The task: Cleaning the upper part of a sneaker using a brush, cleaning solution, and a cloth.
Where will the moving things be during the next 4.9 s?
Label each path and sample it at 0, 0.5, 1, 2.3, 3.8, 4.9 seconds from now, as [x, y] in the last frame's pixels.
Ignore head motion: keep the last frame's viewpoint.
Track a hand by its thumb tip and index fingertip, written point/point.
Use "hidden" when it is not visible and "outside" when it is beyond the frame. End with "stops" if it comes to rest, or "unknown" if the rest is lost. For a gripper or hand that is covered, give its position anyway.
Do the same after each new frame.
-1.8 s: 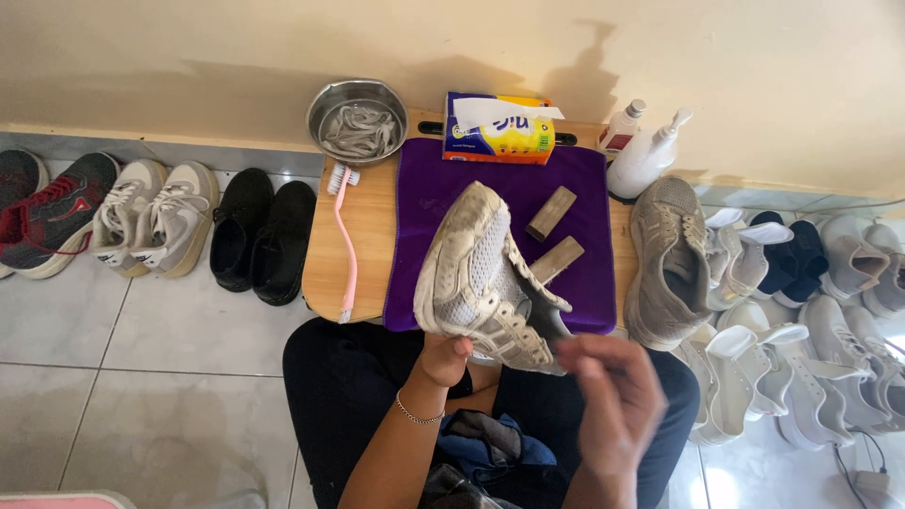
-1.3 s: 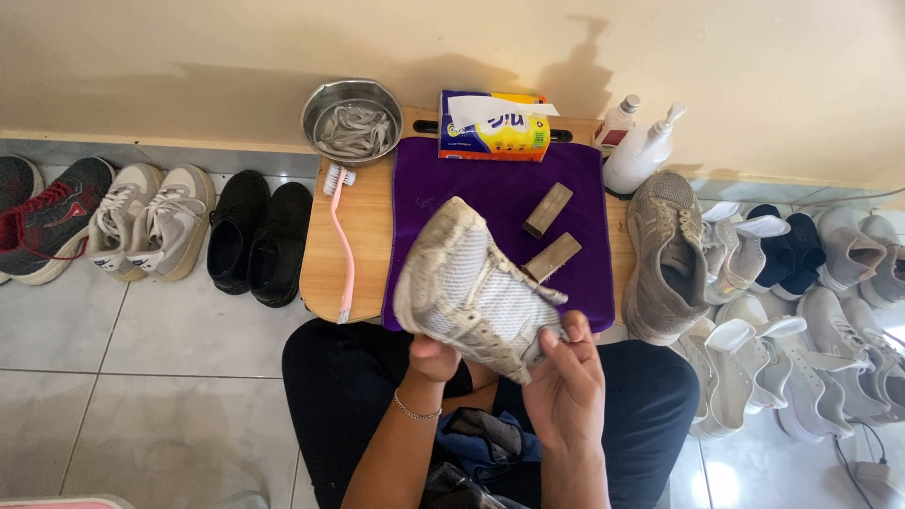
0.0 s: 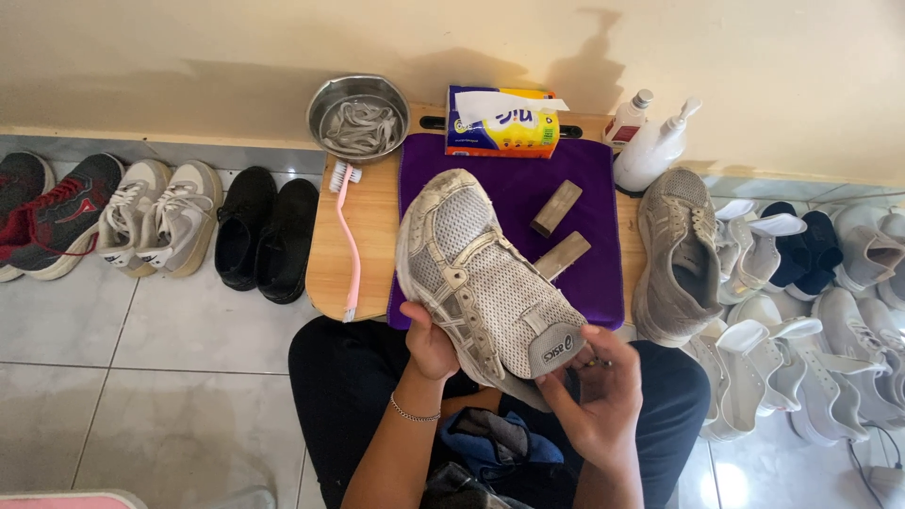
dirty white mesh sneaker without laces: [484, 290] [489, 322] [465, 327] [440, 352] [460, 329] [482, 363]
wooden shoe brush: [563, 256] [563, 256] [563, 256] [359, 97] [536, 254] [503, 308]
left hand: [405, 306]/[455, 259] [416, 293]/[479, 267] [390, 299]/[460, 276] [387, 338]/[410, 330] [399, 324]/[431, 294] [449, 352]/[481, 341]
right hand: [540, 376]/[584, 335] [516, 408]/[529, 417] [580, 349]/[585, 338] [347, 128]/[360, 72] [532, 295]/[578, 237] [470, 352]/[528, 294]

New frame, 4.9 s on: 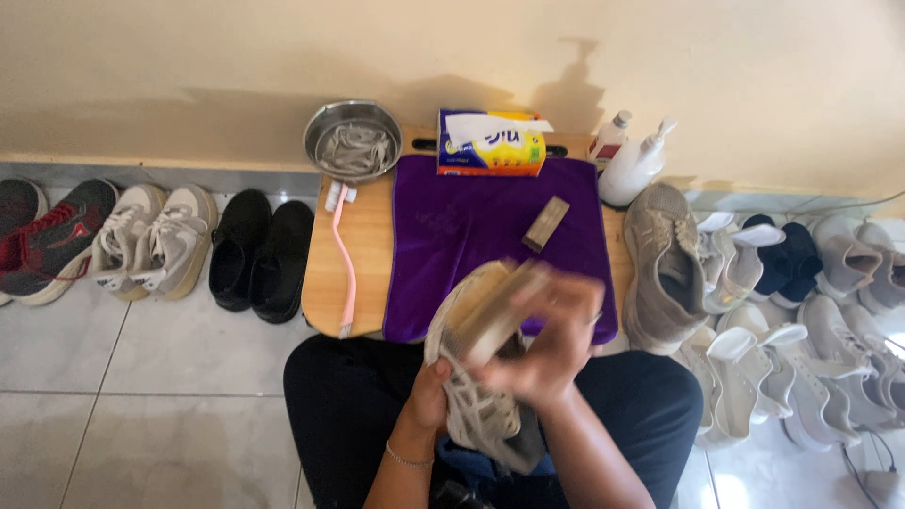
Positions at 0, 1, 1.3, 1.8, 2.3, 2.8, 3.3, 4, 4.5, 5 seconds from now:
dirty white mesh sneaker without laces: [478, 375] [489, 372] [487, 370] [480, 369] [488, 366] [489, 366] [486, 356] [486, 360] stops
wooden shoe brush: [495, 314] [553, 273] [535, 318] [505, 319] [518, 323] [519, 333] [508, 371] [509, 370] [538, 338] [556, 281]
left hand: [445, 364]/[476, 353] [465, 376]/[474, 310] [464, 384]/[475, 309] [467, 367]/[470, 301] [485, 371]/[476, 304] [486, 373]/[477, 305] [482, 378]/[478, 308] stops
right hand: [465, 358]/[520, 300] [533, 297]/[579, 248] [526, 388]/[549, 303] [485, 374]/[510, 309] [512, 387]/[526, 317] [515, 391]/[525, 325] [500, 429]/[514, 367] [504, 440]/[522, 364] [536, 424]/[555, 319] [539, 319]/[587, 263]

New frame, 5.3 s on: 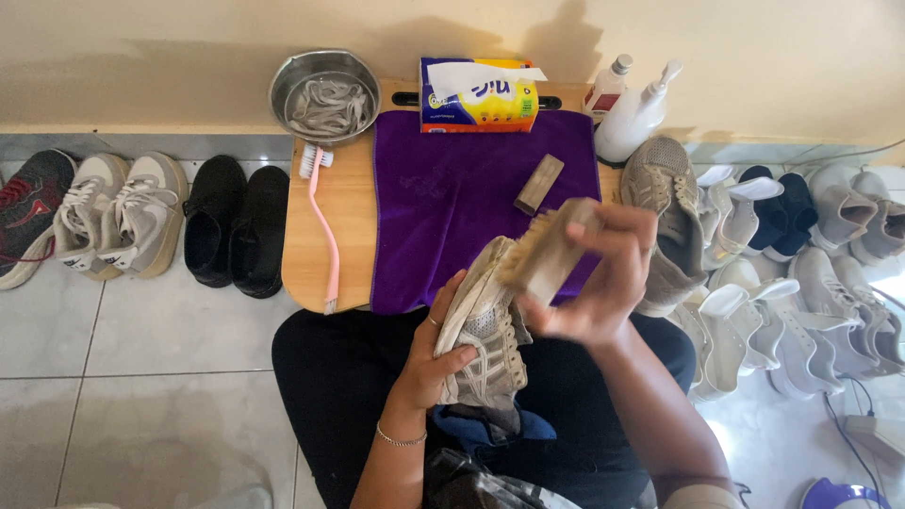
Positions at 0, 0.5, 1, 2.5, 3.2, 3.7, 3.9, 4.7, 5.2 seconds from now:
dirty white mesh sneaker without laces: [481, 336] [481, 338] [474, 337] [452, 371] [465, 372] [482, 362] [484, 357] stops
wooden shoe brush: [549, 252] [535, 306] [494, 374] [540, 292] [543, 271] [538, 307] [549, 284] [544, 287] [555, 293]
left hand: [474, 349]/[457, 273] [475, 356]/[466, 278] [468, 359]/[464, 283] [430, 319]/[497, 348] [430, 331]/[477, 327] [457, 360]/[475, 320] [456, 356]/[468, 310] [461, 358]/[480, 324] [456, 361]/[474, 323]
right hand: [517, 311]/[571, 233] [518, 378]/[561, 292] [481, 418]/[492, 361] [525, 351]/[554, 254] [514, 312]/[576, 233] [522, 342]/[587, 296] [526, 308]/[591, 277] [507, 314]/[585, 298] [508, 321]/[584, 305]

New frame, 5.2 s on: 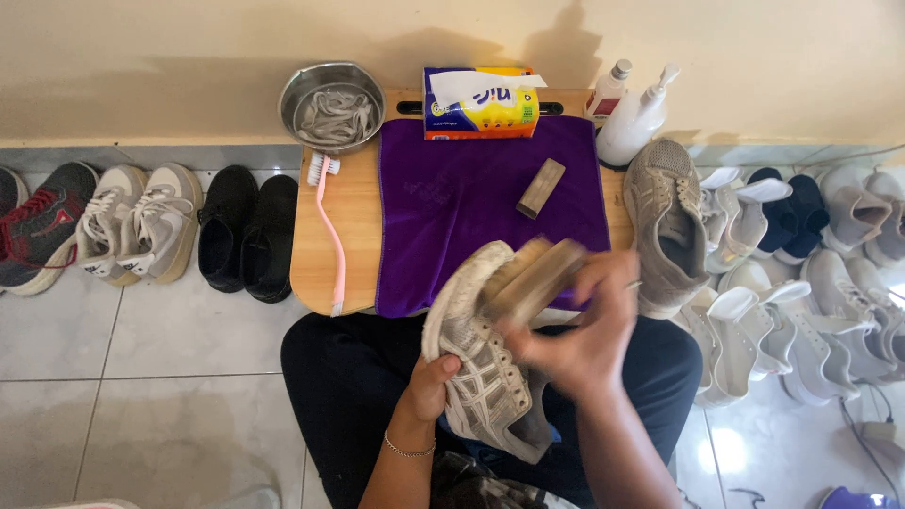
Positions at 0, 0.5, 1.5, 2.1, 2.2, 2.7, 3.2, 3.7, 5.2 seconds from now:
dirty white mesh sneaker without laces: [484, 353] [483, 354] [481, 355] [464, 342] [460, 344] [450, 327] [420, 325] [461, 318] [441, 334]
wooden shoe brush: [532, 283] [526, 295] [472, 253] [523, 224] [511, 252] stops
blue cloth: [524, 431] [524, 431] [524, 431] [524, 431] [524, 431] [474, 430] [537, 428] [484, 285] [528, 390]
left hand: [458, 361]/[476, 324] [461, 363]/[469, 312] [461, 372]/[463, 290] [445, 357]/[442, 288] [445, 353]/[445, 280] [433, 338]/[424, 265] [410, 336]/[384, 266] [478, 355]/[443, 277] [410, 346]/[422, 314]
right hand: [504, 319]/[578, 303] [510, 312]/[576, 315] [513, 295]/[559, 232] [535, 247]/[576, 206] [514, 276]/[548, 242] [485, 416]/[483, 370] [560, 416]/[548, 395] [479, 305]/[490, 306] [521, 393]/[519, 401]

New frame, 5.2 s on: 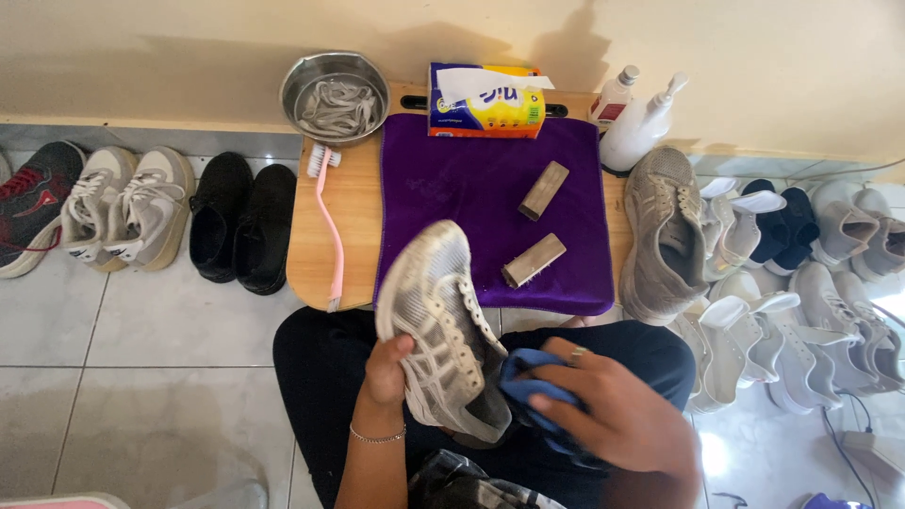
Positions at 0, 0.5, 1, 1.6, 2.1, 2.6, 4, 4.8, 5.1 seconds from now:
dirty white mesh sneaker without laces: [443, 332] [450, 292] [473, 284] [439, 274] [430, 275] [434, 275] [350, 278] [445, 277] [450, 278]
blue cloth: [542, 396] [507, 431] stops
left hand: [410, 344]/[424, 312] [425, 310]/[365, 241] [448, 317]/[436, 252] [447, 309]/[429, 259] [456, 318]/[425, 267] [444, 307]/[413, 262] [350, 335]/[332, 283] [481, 335]/[461, 277] [464, 349]/[447, 279]
right hand: [530, 397]/[526, 405] [556, 374]/[543, 340] [563, 337]/[601, 283] [551, 311]/[564, 262] [513, 303]/[553, 264] [555, 306]/[556, 274] [451, 393]/[461, 327] [545, 320]/[599, 251] [564, 304]/[613, 216]

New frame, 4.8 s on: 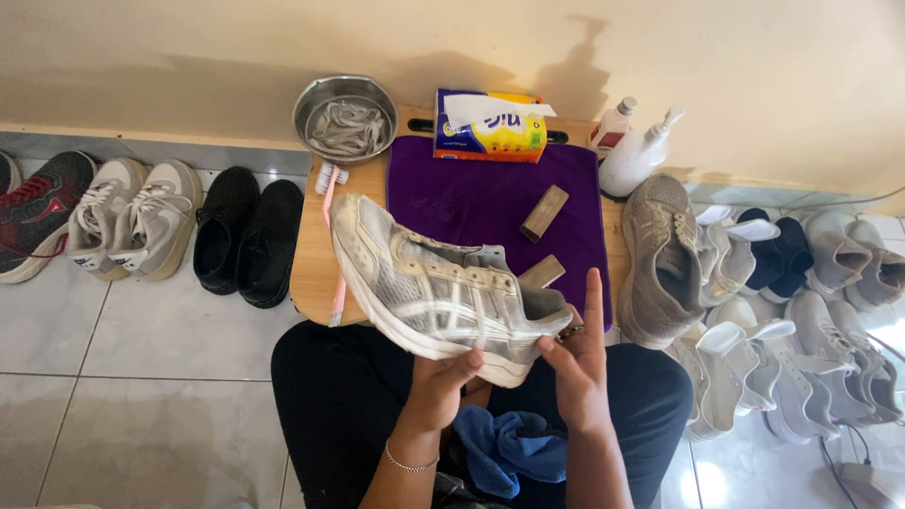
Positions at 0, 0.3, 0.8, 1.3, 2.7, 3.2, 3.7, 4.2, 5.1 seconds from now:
dirty white mesh sneaker without laces: [445, 294] [451, 295] [438, 298] [451, 313] [471, 320] [471, 317] [409, 299] [453, 292] [429, 295]
left hand: [480, 353]/[461, 295] [463, 366]/[447, 296] [389, 354]/[416, 299] [401, 354]/[432, 298] [417, 346]/[441, 285] [423, 348]/[442, 279] [375, 344]/[366, 293] [411, 337]/[384, 278] [350, 321]/[360, 270]
right hand: [543, 339]/[596, 272] [562, 323]/[610, 239] [497, 397]/[506, 343] [495, 366]/[497, 337] [527, 363]/[510, 355] [514, 376]/[512, 351] [527, 353]/[534, 321] [540, 347]/[565, 285] [525, 368]/[555, 293]

